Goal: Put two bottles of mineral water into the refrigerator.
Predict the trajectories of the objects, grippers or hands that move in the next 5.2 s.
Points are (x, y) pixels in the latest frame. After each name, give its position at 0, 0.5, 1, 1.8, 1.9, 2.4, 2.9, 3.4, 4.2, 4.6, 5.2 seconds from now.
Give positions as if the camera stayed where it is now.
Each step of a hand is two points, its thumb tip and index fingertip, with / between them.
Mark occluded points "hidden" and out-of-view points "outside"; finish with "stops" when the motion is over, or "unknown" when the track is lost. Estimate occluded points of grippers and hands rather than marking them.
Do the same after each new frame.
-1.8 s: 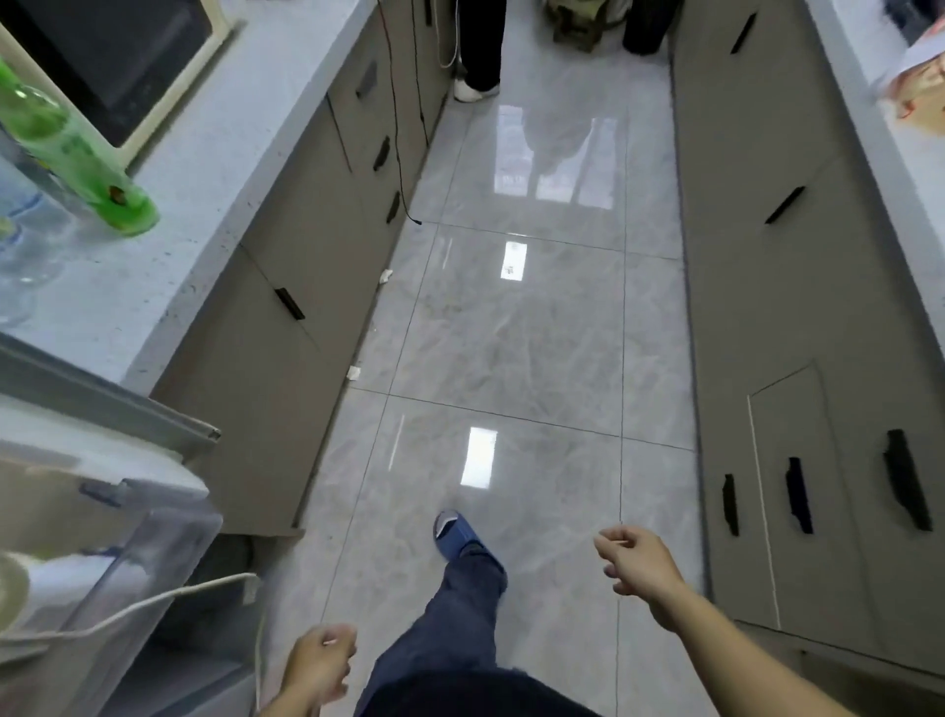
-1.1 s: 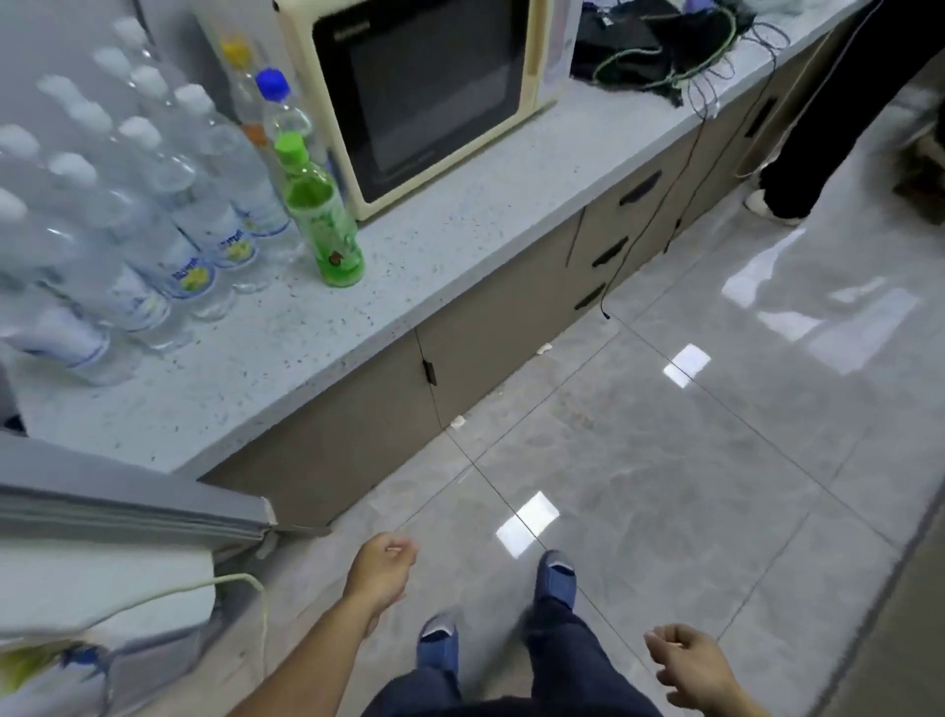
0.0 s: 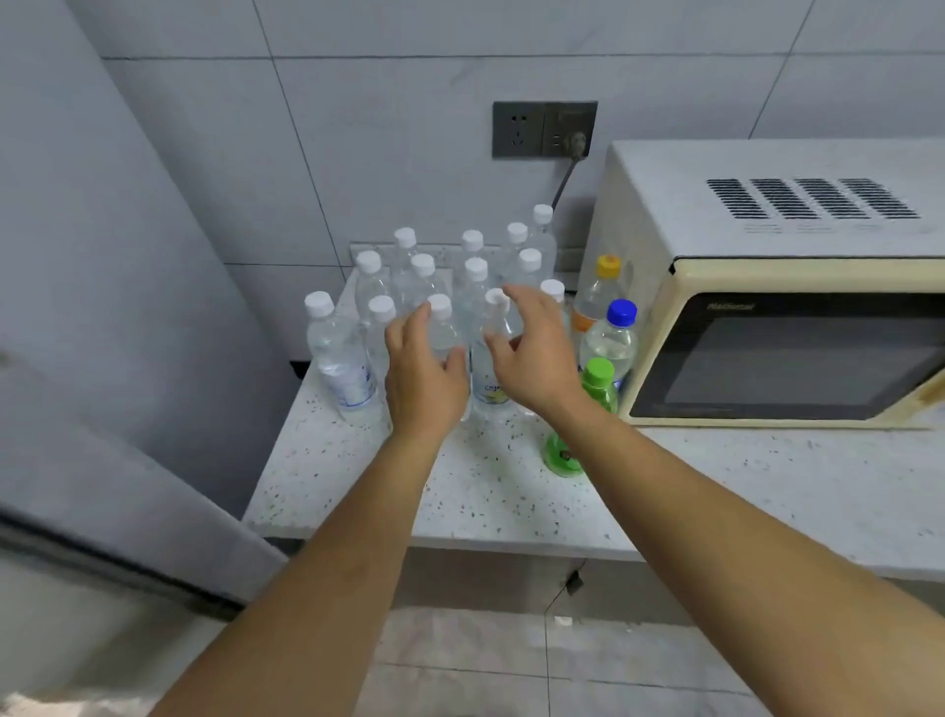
clear water bottle with white cap: (447, 349) (450, 380) (446, 439) (431, 454) (422, 464) (431, 689) outside outside outside outside outside
clear water bottle with white cap: (495, 352) (494, 376) (516, 424) (520, 421) (520, 433) (557, 624) outside outside outside outside outside
left hand: (457, 345)/(429, 305) (458, 344)/(452, 319) (463, 395)/(450, 358) (466, 477)/(426, 440) (458, 491)/(419, 453) (418, 713)/(462, 693) outside outside outside outside outside
right hand: (488, 333)/(501, 289) (489, 346)/(498, 327) (508, 385)/(512, 361) (483, 448)/(519, 412) (483, 463)/(514, 424) (547, 643)/(524, 629) outside outside outside outside outside

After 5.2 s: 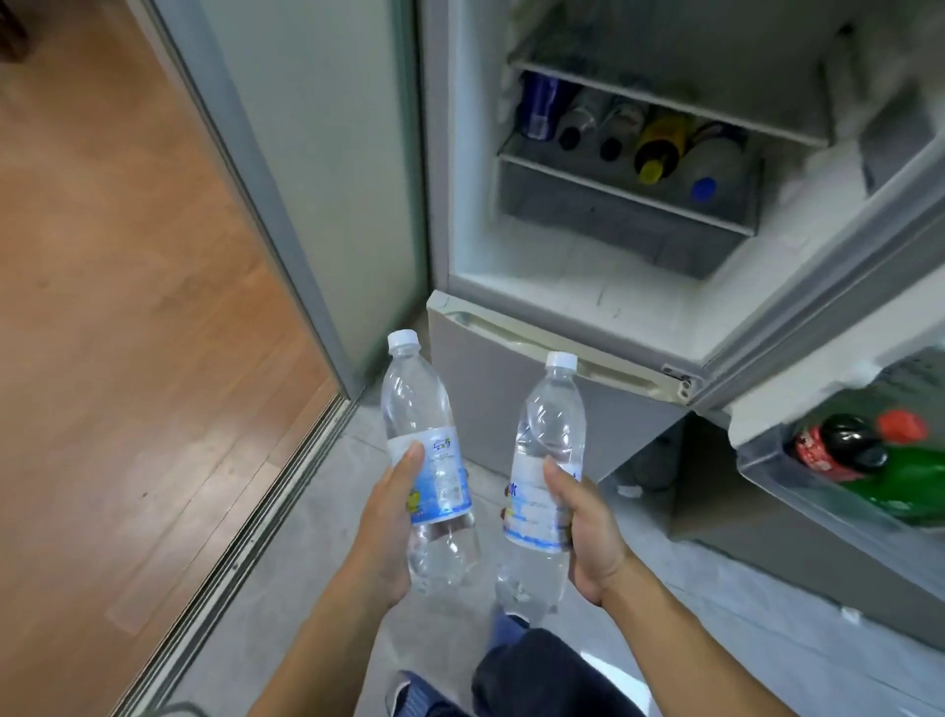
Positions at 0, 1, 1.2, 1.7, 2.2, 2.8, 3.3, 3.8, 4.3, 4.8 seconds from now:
clear water bottle with white cap: (430, 466) outside outside outside outside outside outside outside hidden hidden
clear water bottle with white cap: (543, 488) outside outside outside outside outside outside outside hidden hidden
left hand: (423, 449)/(447, 462) outside/(593, 16) outside outside (699, 2)/outside outside (677, 14)/outside (706, 24)/(714, 9) (683, 444)/(705, 433) (496, 515)/(490, 508)
right hand: (531, 469)/(516, 467) outside/(697, 6) outside outside (704, 2)/outside (711, 1)/(741, 5) (722, 18)/(750, 23) (717, 87)/(717, 83) (751, 569)/(752, 565) outside

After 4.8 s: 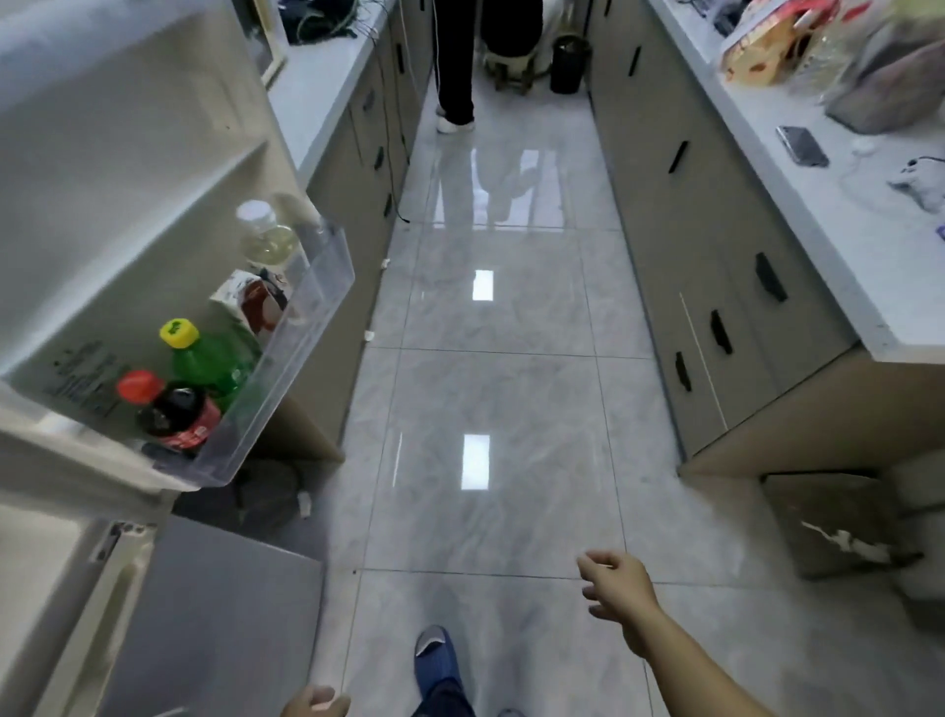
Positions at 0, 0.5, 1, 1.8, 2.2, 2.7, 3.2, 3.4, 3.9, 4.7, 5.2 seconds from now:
clear water bottle with white cap: hidden hidden hidden hidden (104, 203) (104, 203) (104, 203) (104, 203) (104, 203) (147, 195) (175, 207)
clear water bottle with white cap: hidden hidden hidden hidden (99, 153) (99, 153) (99, 153) (99, 153) (99, 153) (144, 158) (191, 160)
left hand: outside (380, 556)/(374, 558) (430, 443)/(427, 451) (445, 360)/(447, 363) (421, 283)/(422, 284) (401, 267)/(401, 273) (392, 260)/(394, 266) (338, 232)/(337, 231) (128, 84)/(83, 82) (133, 92)/(94, 77) (182, 102)/(146, 115)
right hand: (581, 566)/(579, 568) (619, 640)/(621, 645) (649, 515)/(654, 522) (576, 269)/(577, 272) (543, 230)/(546, 233) (488, 202)/(492, 201) (392, 188)/(394, 192) (332, 174)/(329, 176) (105, 51)/(63, 28) (128, 79)/(110, 78) (178, 91)/(151, 80)

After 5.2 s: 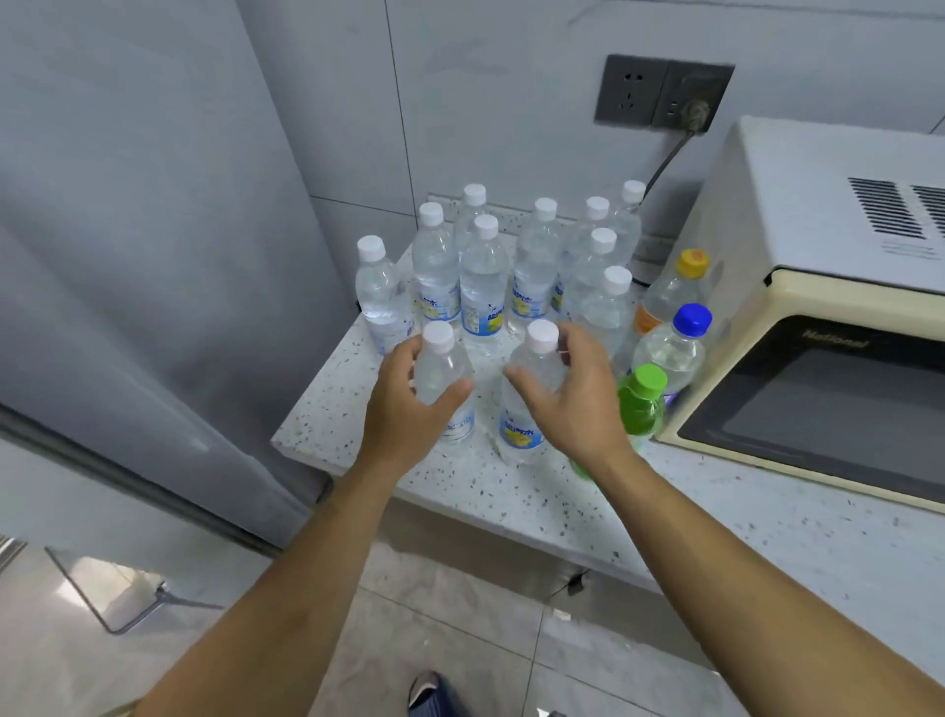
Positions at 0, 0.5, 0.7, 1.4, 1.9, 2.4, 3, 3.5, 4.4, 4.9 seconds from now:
clear water bottle with white cap: (444, 384) (446, 388) (438, 405) (388, 664) outside outside outside outside outside outside
clear water bottle with white cap: (529, 393) (540, 396) (546, 420) (509, 627) outside outside outside outside outside outside
left hand: (469, 379)/(437, 342) (475, 418)/(439, 381) (456, 434)/(436, 401) (358, 678)/(424, 680) outside outside outside outside outside outside
right hand: (508, 371)/(538, 335) (494, 421)/(539, 390) (502, 442)/(535, 415) (523, 612)/(472, 648) outside outside outside outside outside outside

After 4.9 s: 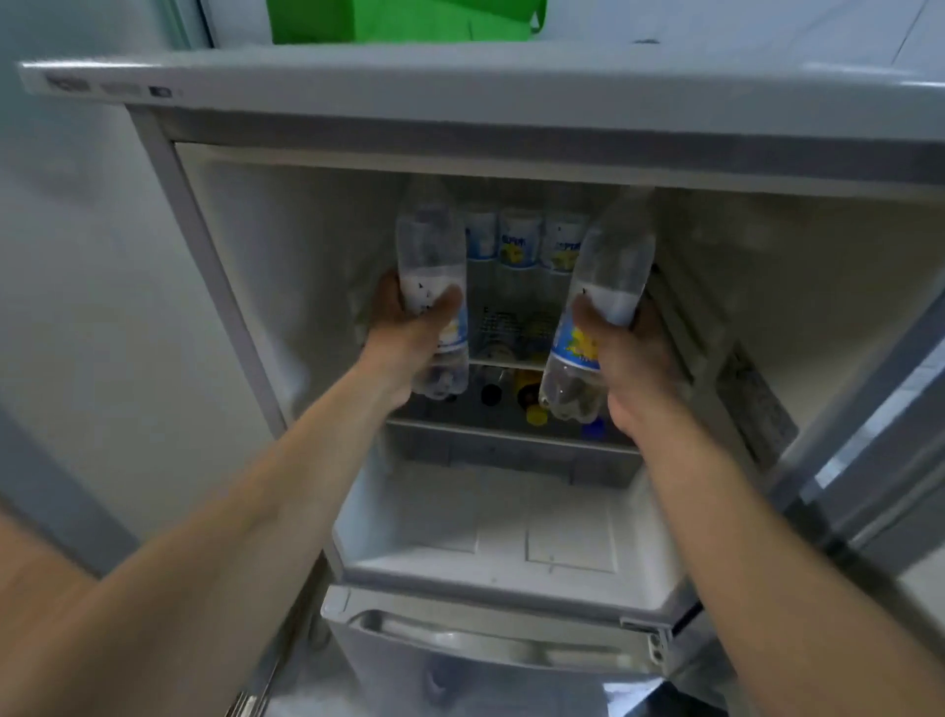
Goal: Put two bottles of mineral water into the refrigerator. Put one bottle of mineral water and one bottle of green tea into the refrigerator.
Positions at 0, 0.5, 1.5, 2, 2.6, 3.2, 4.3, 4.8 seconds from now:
clear water bottle with white cap: (434, 293) (439, 251) (431, 238) (419, 249) (419, 249) (419, 249) hidden hidden
clear water bottle with white cap: (600, 308) (610, 255) (616, 243) (613, 247) (605, 252) (605, 252) hidden hidden
left hand: (455, 287)/(426, 280) (458, 251)/(421, 224) (477, 268)/(466, 231) (470, 279)/(450, 257) (496, 302)/(482, 279) (661, 625)/(670, 596) outside outside
right hand: (572, 300)/(596, 289) (586, 240)/(629, 232) (589, 261)/(642, 254) (577, 266)/(632, 255) (580, 286)/(616, 272) (716, 702)/(723, 693) outside unknown

